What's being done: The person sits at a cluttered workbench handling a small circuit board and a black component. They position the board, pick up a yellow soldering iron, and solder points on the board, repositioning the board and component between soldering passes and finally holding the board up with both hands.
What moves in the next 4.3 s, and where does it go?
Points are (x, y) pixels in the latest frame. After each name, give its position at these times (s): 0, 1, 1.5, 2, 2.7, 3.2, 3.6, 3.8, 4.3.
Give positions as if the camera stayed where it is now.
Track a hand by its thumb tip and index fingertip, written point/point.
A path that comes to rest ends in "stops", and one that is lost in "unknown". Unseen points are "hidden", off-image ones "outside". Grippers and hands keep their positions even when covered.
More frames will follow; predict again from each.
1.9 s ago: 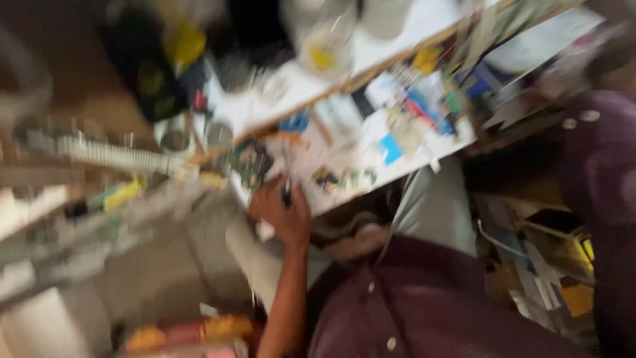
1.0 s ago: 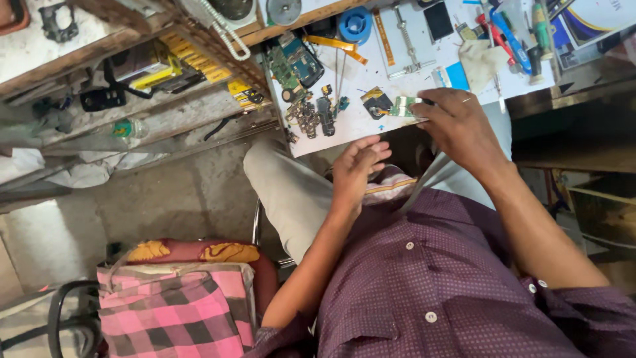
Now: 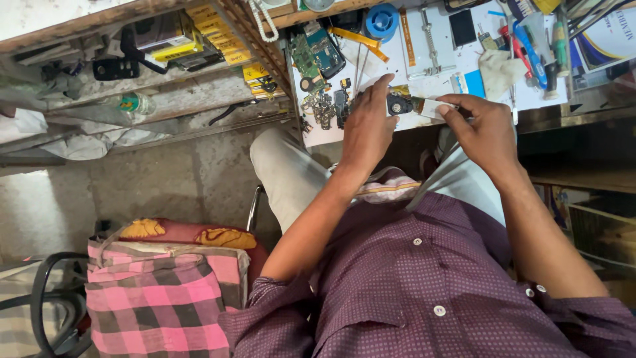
green circuit board with attached black display: (419, 105) (421, 114) (422, 118) (427, 115) (430, 109) (434, 115) (429, 120) (427, 122) (422, 122)
left hand: (395, 118)/(388, 71) (402, 129)/(394, 98) (411, 129)/(393, 105) (413, 124)/(399, 100) (410, 122)/(390, 67) (404, 129)/(390, 78) (396, 132)/(398, 108) (396, 132)/(397, 107) (392, 124)/(391, 103)
right hand: (443, 109)/(443, 99) (442, 119)/(444, 108) (443, 124)/(441, 117) (449, 119)/(447, 112) (453, 117)/(453, 108) (454, 128)/(456, 116) (450, 135)/(450, 123) (447, 139)/(446, 127) (440, 143)/(439, 132)

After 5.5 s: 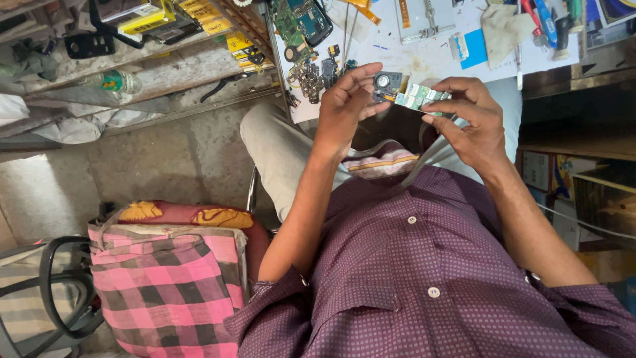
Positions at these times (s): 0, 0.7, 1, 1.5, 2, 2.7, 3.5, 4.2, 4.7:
green circuit board with attached black display: (410, 94) (410, 95) (409, 95) (407, 98) (406, 97) (400, 96) (407, 105) (399, 105) (394, 108)
left hand: (370, 85)/(378, 68) (380, 97)/(383, 70) (381, 99)/(384, 72) (379, 99)/(384, 75) (379, 98)/(385, 75) (385, 87)/(386, 73) (400, 99)/(397, 80) (394, 98)/(388, 68) (385, 98)/(383, 74)
right hand: (427, 121)/(426, 106) (426, 120)/(423, 106) (426, 121)/(422, 107) (419, 123)/(417, 104) (415, 124)/(418, 102) (402, 108)/(412, 94) (414, 101)/(412, 100) (412, 112)/(405, 97) (409, 144)/(402, 93)

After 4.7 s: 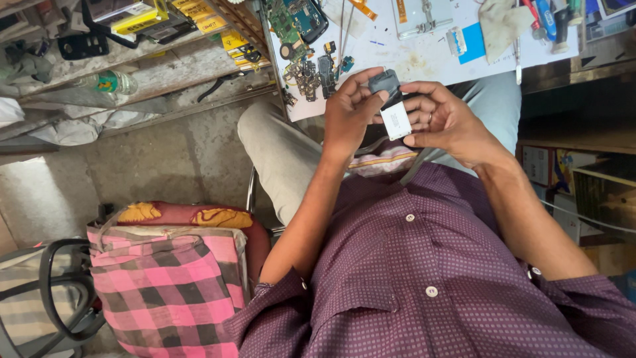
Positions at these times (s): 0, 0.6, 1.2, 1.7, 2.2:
green circuit board with attached black display: (392, 104) (391, 107) (393, 108) (403, 113) (405, 117)
left hand: (383, 95)/(381, 71) (382, 96)/(380, 74) (387, 101)/(381, 76) (400, 110)/(397, 81) (401, 114)/(393, 79)
right hand: (407, 141)/(400, 89) (409, 136)/(403, 95) (411, 136)/(402, 98) (413, 109)/(416, 80) (413, 111)/(414, 84)

